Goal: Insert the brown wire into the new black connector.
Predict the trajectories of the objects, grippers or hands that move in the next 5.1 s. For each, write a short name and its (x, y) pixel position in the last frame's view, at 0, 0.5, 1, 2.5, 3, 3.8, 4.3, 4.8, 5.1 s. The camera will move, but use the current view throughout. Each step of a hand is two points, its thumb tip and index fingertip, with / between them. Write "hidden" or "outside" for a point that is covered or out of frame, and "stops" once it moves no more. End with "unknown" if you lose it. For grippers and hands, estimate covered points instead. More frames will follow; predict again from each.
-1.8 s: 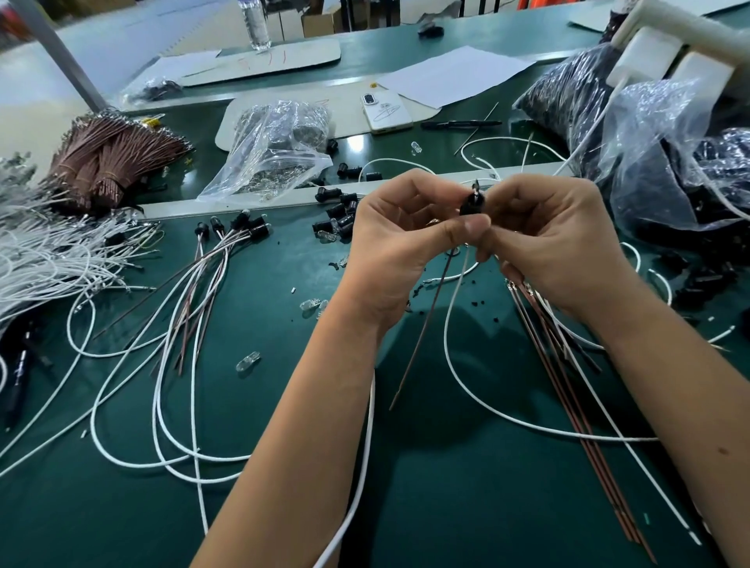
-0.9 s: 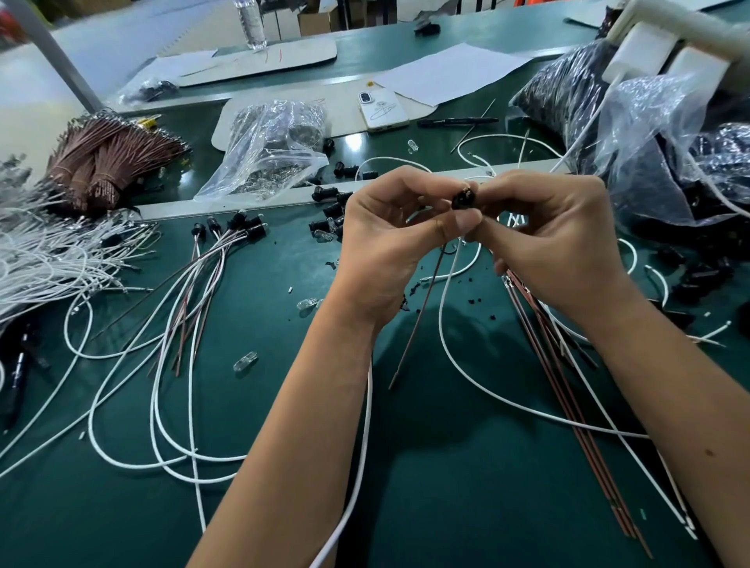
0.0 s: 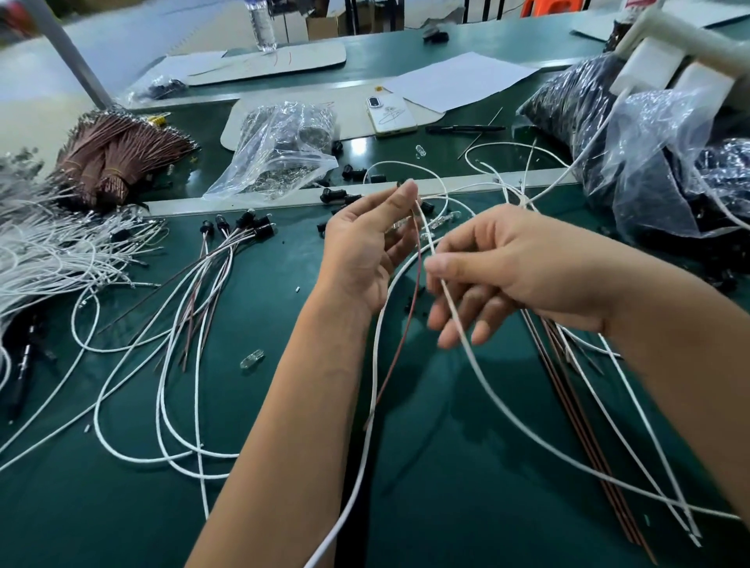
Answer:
black connector with white and brown wires: (414, 197) (450, 216) (451, 205) (449, 210) (455, 214) (475, 209) stops
left hand: (417, 193)/(413, 194) (458, 239)/(451, 217) (468, 225)/(459, 217) (465, 224)/(462, 221) (471, 232)/(461, 225) (485, 236)/(475, 211) (488, 234)/(480, 206) (487, 236)/(477, 212) (484, 237)/(476, 213)
right hand: (426, 267)/(435, 295) (454, 254)/(450, 255) (461, 247)/(459, 252) (467, 234)/(467, 255) (466, 229)/(468, 249) (475, 223)/(470, 219) (479, 221)/(470, 216) stops

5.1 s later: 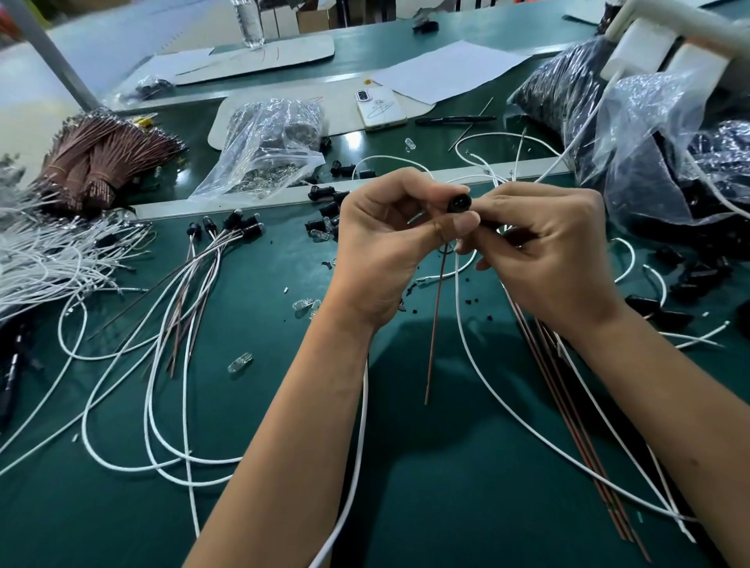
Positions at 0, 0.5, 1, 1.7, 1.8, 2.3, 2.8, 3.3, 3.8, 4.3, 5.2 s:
black connector with white and brown wires: (458, 204) (453, 189) (451, 215) (429, 220) (411, 212) (103, 162) (383, 244) (429, 248) (437, 255) (444, 255) (439, 251)
small clear bulb: hidden hidden hidden hidden hidden hidden (438, 215) (443, 239) (451, 247) stops
left hand: (470, 232)/(459, 208) (456, 221)/(445, 200) (454, 220)/(452, 229) (447, 216)/(443, 230) (435, 207)/(438, 222) (240, 165)/(279, 161) (418, 262)/(412, 244) (427, 274)/(421, 252) (436, 276)/(434, 255) stops
right hand: (465, 214)/(455, 213) (446, 224)/(446, 229) (452, 231)/(455, 258) (440, 240)/(440, 261) (433, 237)/(439, 261) (304, 317)/(311, 296) (446, 221)/(441, 212) (448, 236)/(450, 235) (450, 249)/(456, 249) stops

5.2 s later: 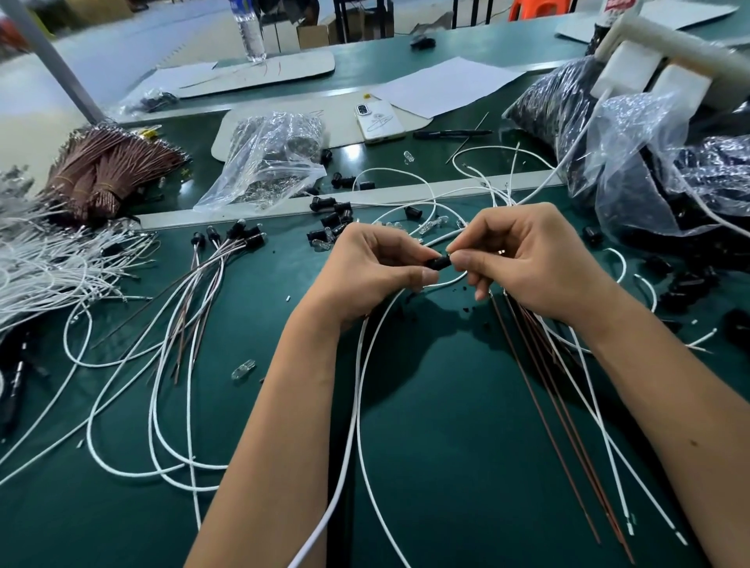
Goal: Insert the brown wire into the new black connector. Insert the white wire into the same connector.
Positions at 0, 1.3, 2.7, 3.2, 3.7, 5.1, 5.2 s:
black connector with white and brown wires: (438, 262) (443, 252) (251, 214) (262, 216) stops
brown wire: hidden hidden hidden hidden hidden (553, 403) (552, 382)
left hand: (433, 282)/(434, 264) (444, 272)/(438, 255) (121, 355)/(105, 362) (216, 235)/(190, 222) (316, 219)/(311, 214) (401, 224)/(403, 219) (410, 227)/(410, 225)
right hand: (452, 259)/(455, 257) (451, 235)/(452, 245) (255, 210)/(257, 210) (384, 202)/(380, 211) (345, 236)/(338, 234) (509, 289)/(509, 290) (479, 294)/(493, 283)

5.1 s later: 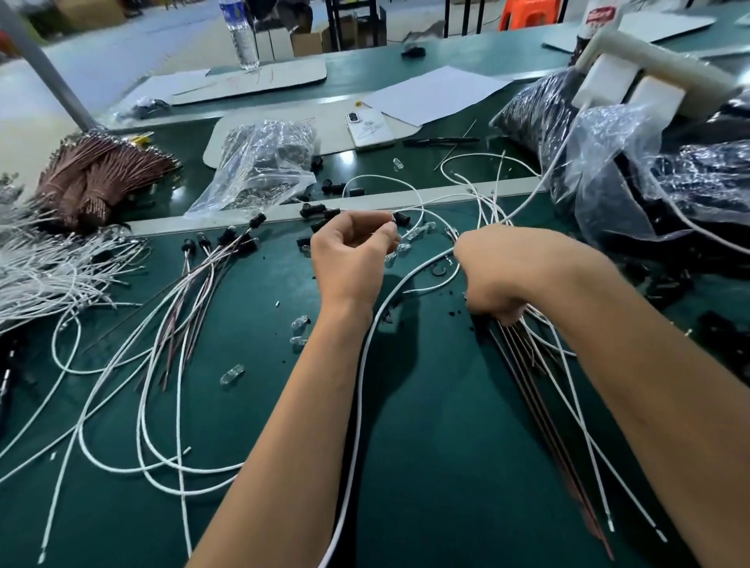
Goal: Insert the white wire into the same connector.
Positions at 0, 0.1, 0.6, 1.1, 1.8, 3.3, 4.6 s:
black connector: hidden hidden hidden hidden (422, 239) (426, 235) (393, 202)
brown wire: (537, 404) (535, 384) (449, 216) (425, 221) (539, 191) (548, 183) (406, 244)
left hand: (389, 230)/(390, 225) (397, 233)/(397, 231) (448, 257)/(447, 260) (437, 245)/(435, 248) (433, 252)/(420, 244) (413, 239)/(427, 231) (400, 220)/(401, 207)
right hand: (494, 293)/(493, 295) (465, 298)/(478, 287) (464, 162)/(466, 180) (433, 265)/(440, 277) (473, 209)/(475, 212) (466, 210)/(464, 216) (402, 285)/(414, 305)

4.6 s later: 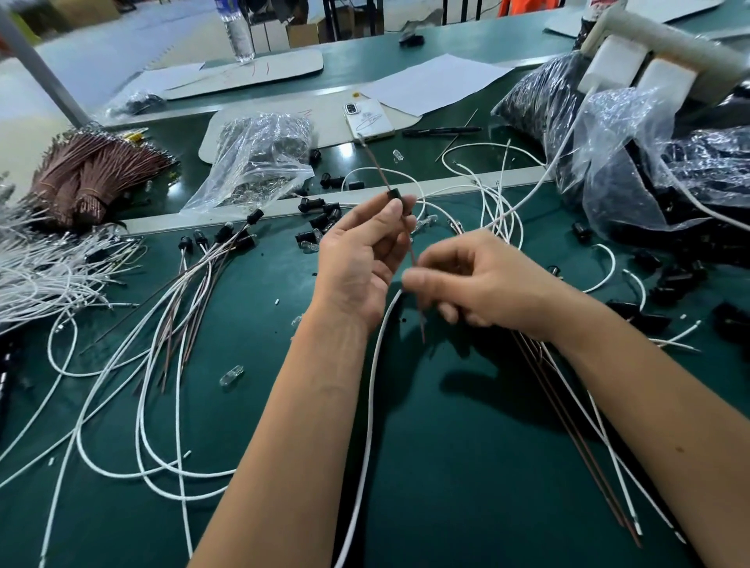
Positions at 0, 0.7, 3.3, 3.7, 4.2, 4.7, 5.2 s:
black connector: (394, 194) (407, 206) hidden hidden hidden (433, 230) (448, 233)
brown wire: (408, 238) (439, 321) hidden (388, 348) (395, 352) (398, 343) (397, 334)
white wire: hidden hidden hidden (399, 236) (421, 230) (539, 128) (548, 122)
right hand: (405, 281)/(417, 301) (429, 317)/(444, 342) unknown

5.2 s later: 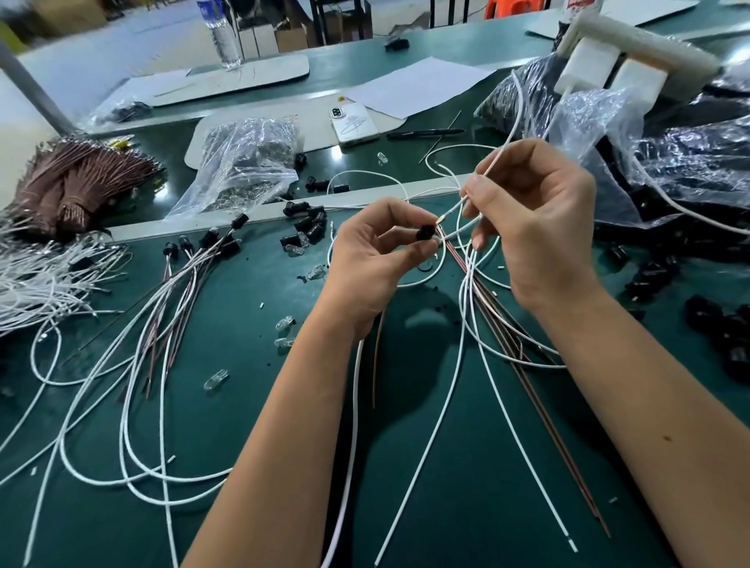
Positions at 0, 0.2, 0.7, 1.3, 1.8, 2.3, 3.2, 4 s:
black connector: (425, 233) (426, 230) (429, 230) (394, 204) (396, 206) (407, 203) stops
brown wire: (379, 334) (378, 334) (367, 337) (459, 314) (464, 303) (480, 312) stops
white wire: (516, 124) (521, 120) (527, 111) (458, 303) (460, 298) (461, 291) stops
left hand: (440, 250)/(436, 226) (441, 248)/(436, 225) (438, 248)/(426, 223) (409, 222)/(398, 203) (396, 210)/(387, 205) (413, 215)/(402, 202) (397, 219)/(401, 202) (406, 215)/(406, 208)
right hand: (466, 179)/(481, 177) (465, 175)/(480, 178) (466, 177)/(478, 184) (402, 236)/(413, 240) (414, 223)/(414, 233) (417, 217)/(415, 229) (422, 220)/(420, 228) (419, 225)/(419, 231)

